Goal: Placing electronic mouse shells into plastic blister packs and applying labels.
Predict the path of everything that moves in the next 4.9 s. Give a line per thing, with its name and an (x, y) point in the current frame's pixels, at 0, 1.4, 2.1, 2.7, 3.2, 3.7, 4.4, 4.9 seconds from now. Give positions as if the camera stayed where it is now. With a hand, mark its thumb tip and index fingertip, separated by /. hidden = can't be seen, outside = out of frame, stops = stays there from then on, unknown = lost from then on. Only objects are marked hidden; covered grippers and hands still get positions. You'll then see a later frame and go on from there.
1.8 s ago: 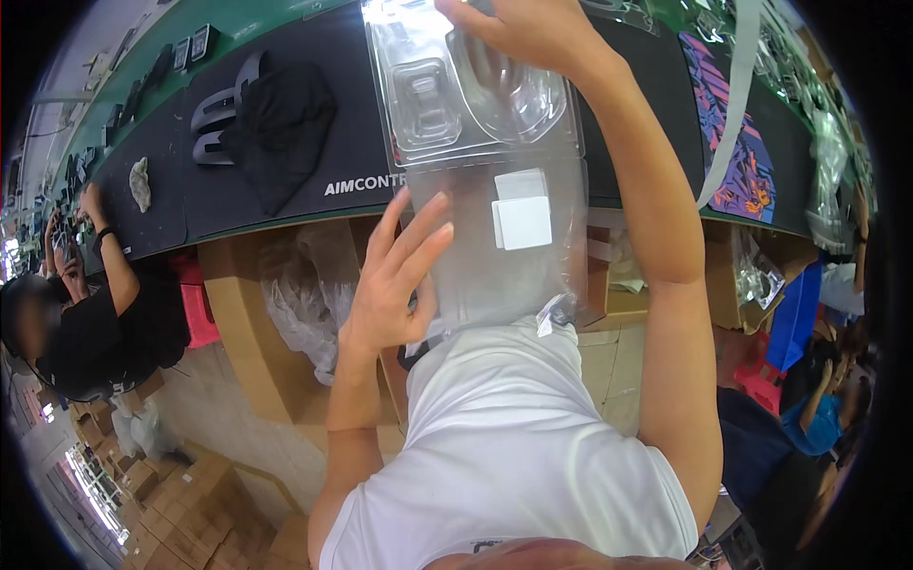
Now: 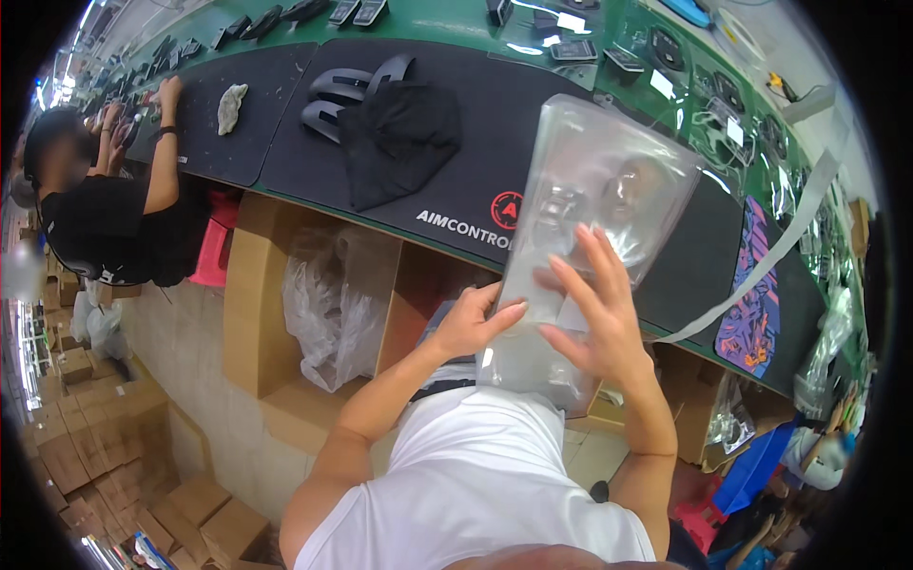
stack of clear plastic blister packs: (578, 249) (596, 263) (601, 219) (615, 221) (607, 213) (620, 233) (600, 232) (628, 247)
left hand: (521, 307)/(525, 293) (559, 254)/(561, 217) (584, 184)/(576, 184) (585, 181)/(579, 179) (577, 146)/(563, 167) (502, 195)/(568, 192) (511, 137)/(544, 183) (564, 176)/(573, 203)
right hand: (546, 322)/(558, 255) (667, 276)/(654, 240) (585, 356)/(586, 332) (682, 344)/(710, 339) (592, 362)/(589, 322) (694, 240)/(683, 227) (546, 374)/(555, 316) (660, 336)/(644, 315)

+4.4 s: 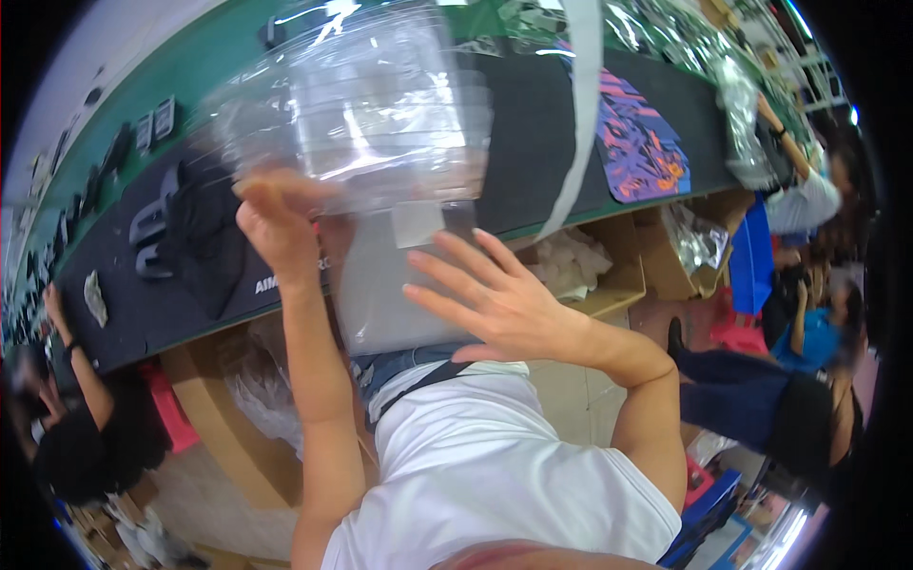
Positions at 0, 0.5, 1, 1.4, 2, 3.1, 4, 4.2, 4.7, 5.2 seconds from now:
stack of clear plastic blister packs: (399, 192) (420, 187) (427, 199) (431, 190) (427, 179) (463, 208) (470, 204) (469, 206) (463, 211) (460, 207)
left hand: (247, 186)/(326, 187) (299, 185)/(359, 186) (298, 294)/(355, 174) (379, 287)/(364, 172) (317, 131)/(347, 153) (416, 221)/(419, 204) (397, 146)/(386, 141) (396, 146)/(388, 142) (402, 152)/(393, 142) (375, 166)/(378, 175)
right hand: (460, 345)/(419, 294) (505, 257)/(481, 244) (501, 198)/(474, 176) (499, 176)/(482, 149) (470, 144)/(471, 102) (507, 205)/(506, 209) (515, 104)/(557, 64) (510, 107)/(518, 55) (510, 121)/(515, 65) (632, 84)/(528, 58)

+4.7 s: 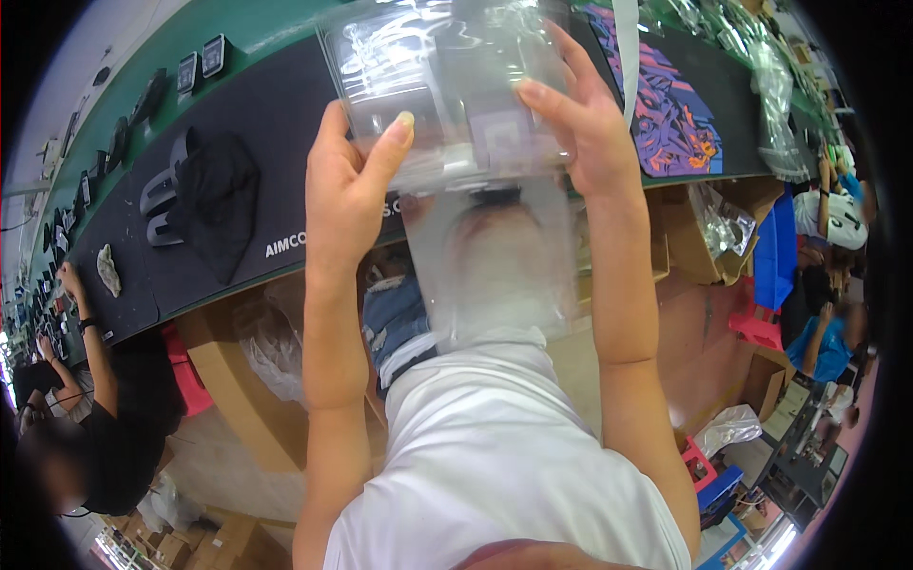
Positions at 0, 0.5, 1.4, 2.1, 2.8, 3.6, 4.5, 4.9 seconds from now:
stack of clear plastic blister packs: (478, 178) (473, 171) (462, 177) (478, 163) (450, 174) (460, 162) stops
long white label strip: (628, 50) (628, 50) (628, 50) (628, 50) outside outside (632, 5) (648, 16)
left hand: (406, 117)/(398, 107) (377, 132)/(384, 141) (425, 243)/(401, 173) (404, 158)/(396, 159) outside outside outside (641, 20)/(650, 11)
right hand: (524, 84)/(532, 26) (658, 46)/(542, 16) (541, 103)/(549, 6) (545, 132)/(548, 51) (510, 66)/(509, 57) outside (584, 114)/(587, 116) (606, 120)/(607, 77)

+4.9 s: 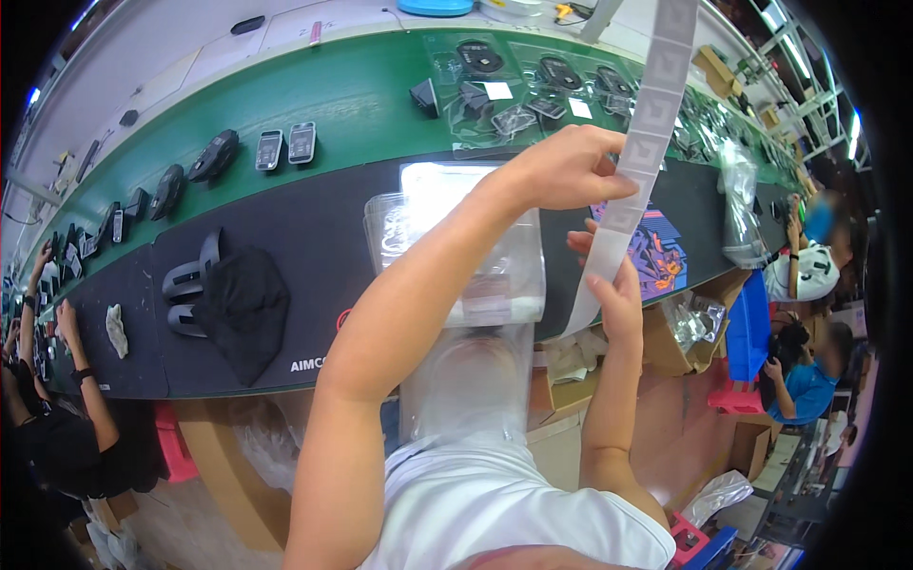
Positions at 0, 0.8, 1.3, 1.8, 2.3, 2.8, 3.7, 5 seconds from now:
long white label strip: (635, 178) (653, 188) (623, 192) (637, 211) (620, 224) (628, 241) (624, 248) (617, 245)
small white square label: hidden hidden hidden hidden (621, 226) (550, 356) (480, 363) (484, 355)
left hand: (629, 187)/(637, 174) (637, 185)/(619, 156) (618, 206)/(616, 181) (626, 229)/(638, 202) (607, 235)/(598, 218) (609, 207)/(633, 182) (615, 206)/(624, 192) (612, 203)/(618, 176)
right hand: (591, 268)/(594, 226) (605, 246)/(583, 250) (613, 230)/(581, 225) (625, 236)/(629, 230) (632, 230)/(641, 236) (575, 350)/(591, 349) (496, 358)/(510, 359) (520, 441)/(503, 427)

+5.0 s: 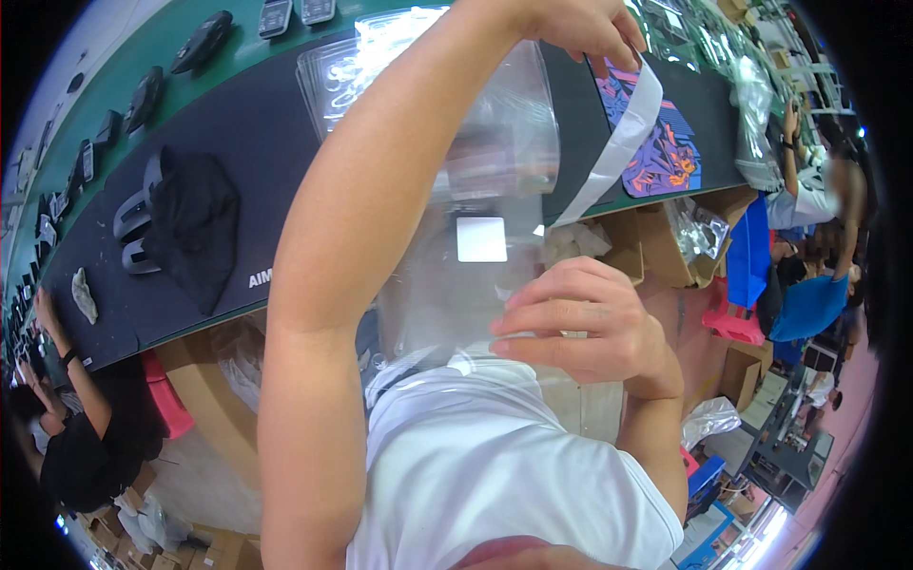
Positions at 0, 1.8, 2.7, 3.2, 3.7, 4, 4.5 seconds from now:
long white label strip: (638, 114) (623, 52) (628, 97) stops
left hand: (630, 67)/(632, 45) (619, 28)/(620, 12) (613, 42)/(612, 24) (621, 43)/(610, 31) (617, 44)/(612, 33) stops
right hand: (530, 349)/(509, 331) (644, 109)/(664, 84) (513, 242)/(531, 246) (505, 233)/(521, 246) (506, 218)/(520, 227) (502, 219)/(518, 227) (485, 268)/(491, 224)

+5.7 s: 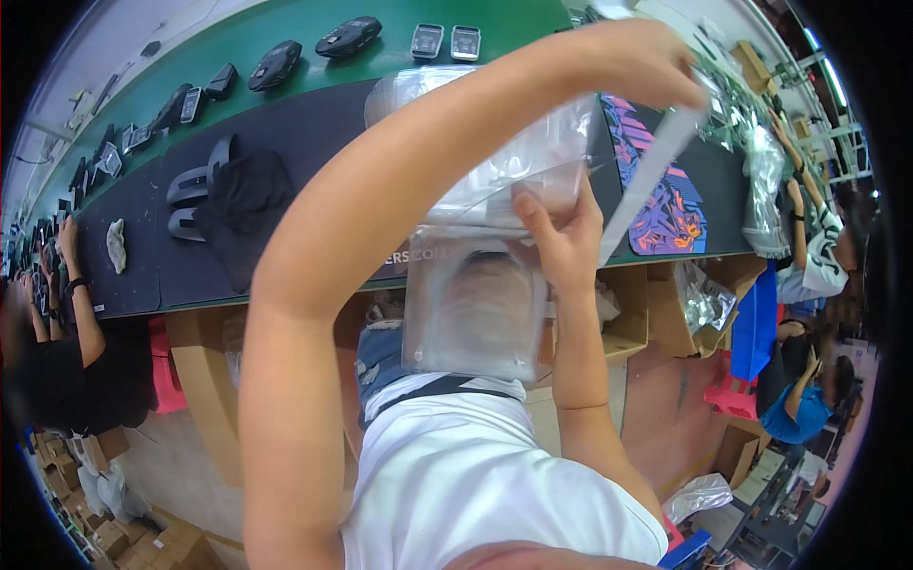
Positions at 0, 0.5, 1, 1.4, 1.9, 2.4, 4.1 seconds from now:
long white label strip: (671, 140) (676, 114) (643, 117) (648, 148) (651, 175) (649, 181) (725, 210)
small white square label: hidden hidden hidden (667, 135) (513, 277) (500, 278) hidden
left hand: (696, 119)/(677, 107) (691, 95)/(672, 91) (649, 115)/(651, 99) (659, 151)/(623, 127) (650, 148)/(656, 90) (652, 150)/(656, 95) (724, 185)/(714, 120)
right hand: (515, 195)/(559, 145) (527, 203)/(543, 179) (654, 184)/(683, 160) (692, 141)/(699, 147) (528, 272)/(541, 274) (519, 268)/(529, 269) (514, 190)/(532, 177)

